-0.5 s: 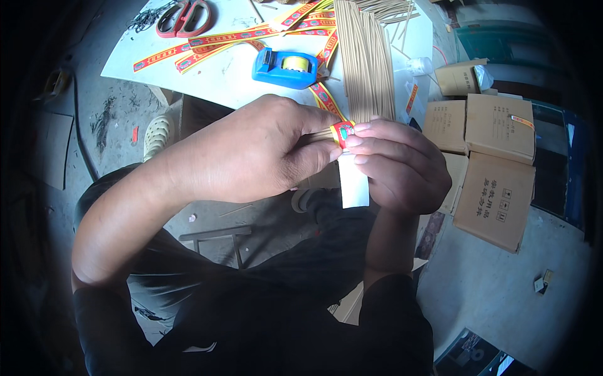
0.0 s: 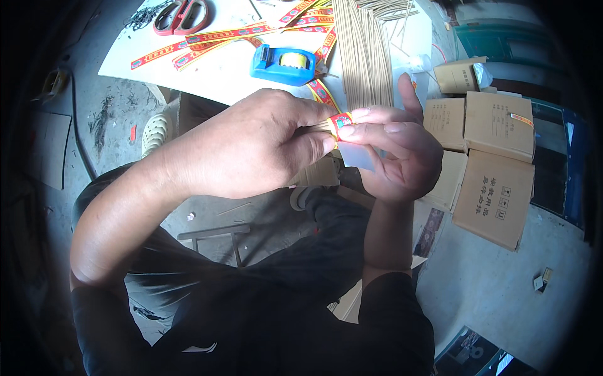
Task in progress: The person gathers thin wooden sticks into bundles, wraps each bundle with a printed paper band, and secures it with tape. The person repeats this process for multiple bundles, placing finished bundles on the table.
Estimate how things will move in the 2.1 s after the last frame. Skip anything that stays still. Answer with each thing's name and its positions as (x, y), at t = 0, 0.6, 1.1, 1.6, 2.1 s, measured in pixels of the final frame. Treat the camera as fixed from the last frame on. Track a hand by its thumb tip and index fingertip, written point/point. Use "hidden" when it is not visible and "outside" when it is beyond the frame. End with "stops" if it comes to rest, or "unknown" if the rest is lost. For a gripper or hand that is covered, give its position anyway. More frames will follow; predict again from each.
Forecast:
bundle of thin wooden sticks: (318, 128) (319, 130) (321, 139) (317, 136) (291, 144)
red and yellow printed paper band: (343, 128) (345, 131) (346, 139) (347, 156) (362, 122)
left hand: (330, 141)/(334, 141) (330, 144)/(318, 156) (329, 153)/(319, 163) (336, 149)/(327, 165) (327, 118)/(334, 121)
right hand: (347, 129)/(356, 134) (348, 154)/(356, 148) (353, 159)/(356, 159) (342, 142)/(355, 142) (385, 116)/(386, 100)

